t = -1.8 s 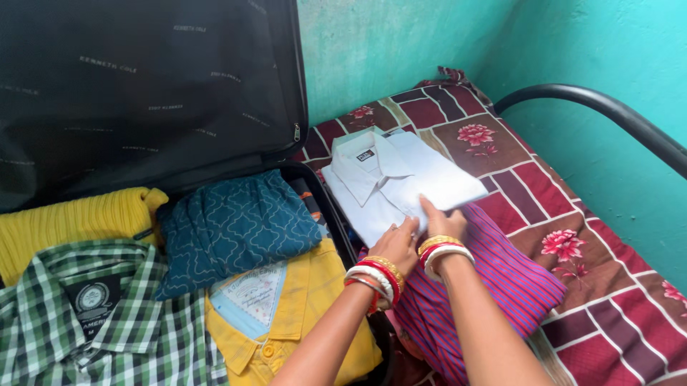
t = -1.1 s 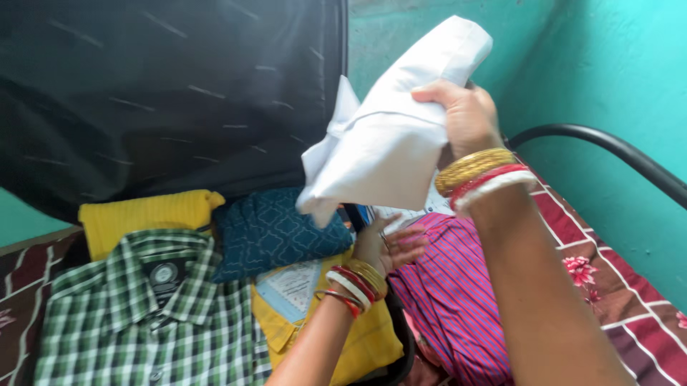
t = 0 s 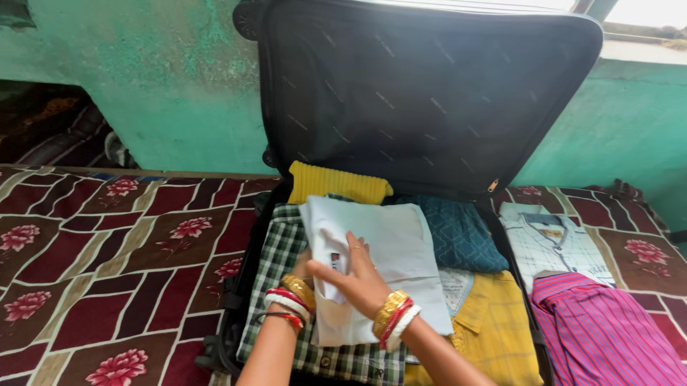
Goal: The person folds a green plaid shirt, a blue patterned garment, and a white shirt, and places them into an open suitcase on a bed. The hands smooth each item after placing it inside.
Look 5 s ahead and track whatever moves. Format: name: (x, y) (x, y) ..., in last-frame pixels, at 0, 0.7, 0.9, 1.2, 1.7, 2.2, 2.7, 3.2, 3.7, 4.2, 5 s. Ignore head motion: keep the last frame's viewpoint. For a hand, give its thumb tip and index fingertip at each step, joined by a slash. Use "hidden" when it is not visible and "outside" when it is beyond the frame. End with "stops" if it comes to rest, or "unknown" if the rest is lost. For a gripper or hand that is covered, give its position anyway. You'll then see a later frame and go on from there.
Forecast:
white collared shirt: (376, 268) (394, 251) (390, 249) (382, 257) (385, 247) (385, 283) (392, 284) (394, 287) (396, 285) (398, 287) (350, 277)
left hand: (323, 244)/(334, 243) (355, 227)/(353, 215) (358, 204)/(371, 218) (364, 212)/(375, 220) (283, 185)/(293, 183) (263, 232)/(257, 216) (365, 282)/(340, 232) (348, 272)/(326, 237) (336, 267)/(328, 244) (340, 281)/(322, 243) (149, 249)/(164, 250)
right hand: (319, 263)/(354, 232) (469, 206)/(454, 211) (426, 204)/(405, 207) (380, 235)/(384, 213) (500, 208)/(488, 213) (508, 273)/(541, 259) (441, 281)/(457, 249) (366, 268)/(368, 268) (356, 263)/(358, 266) (354, 249)/(343, 257) (233, 284)/(237, 250)

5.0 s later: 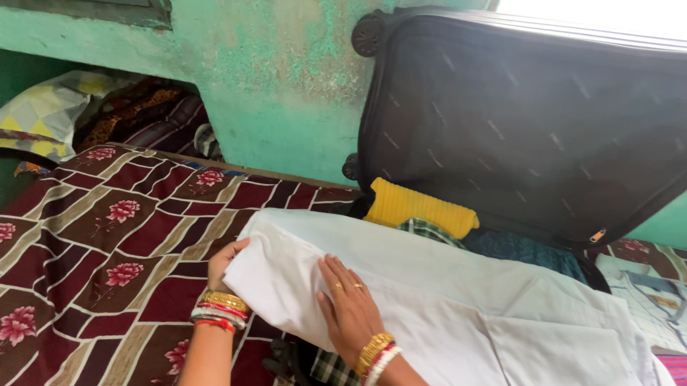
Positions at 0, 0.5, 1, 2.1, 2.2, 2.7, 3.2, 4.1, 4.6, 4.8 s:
white collared shirt: (435, 311) (426, 303) (448, 304) (470, 319) (473, 321) (475, 322) (479, 323) (483, 324) stops
left hand: (244, 240)/(255, 243) (237, 233)/(254, 230) (278, 234)/(303, 226) (345, 255)/(336, 246) (351, 264)/(339, 256) (356, 260)/(344, 266) (388, 280)/(378, 243) (365, 262)/(345, 240) (375, 275)/(336, 254) (375, 270)/(340, 262)
right hand: (323, 293)/(329, 259) (292, 237)/(301, 233) (321, 269)/(329, 257) (394, 307)/(430, 292) (394, 307)/(432, 294) (414, 328)/(425, 339) (406, 340)/(414, 318) (415, 288)/(425, 295) (392, 287)/(411, 259) (389, 299)/(428, 271)

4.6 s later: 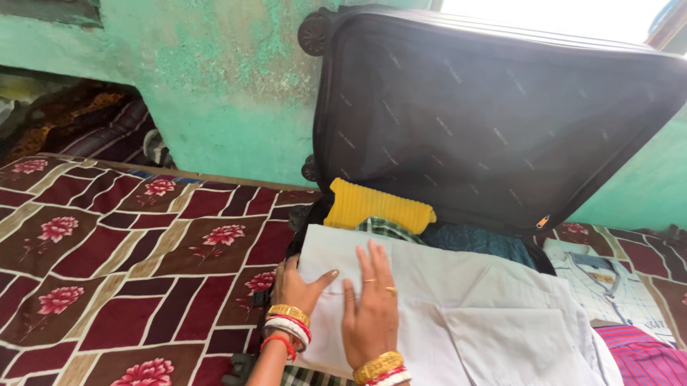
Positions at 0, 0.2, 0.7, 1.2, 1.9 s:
white collared shirt: (445, 313) (445, 311) (466, 312) (510, 324) (509, 342)
left hand: (337, 272)/(297, 254) (336, 267)/(302, 262) (368, 246)/(362, 241) (503, 283)/(509, 286) (459, 314)/(427, 287)
right hand: (353, 283)/(370, 253) (352, 295)/(389, 263) (401, 270)/(394, 262) (514, 316)/(507, 297) (535, 332)/(566, 319)

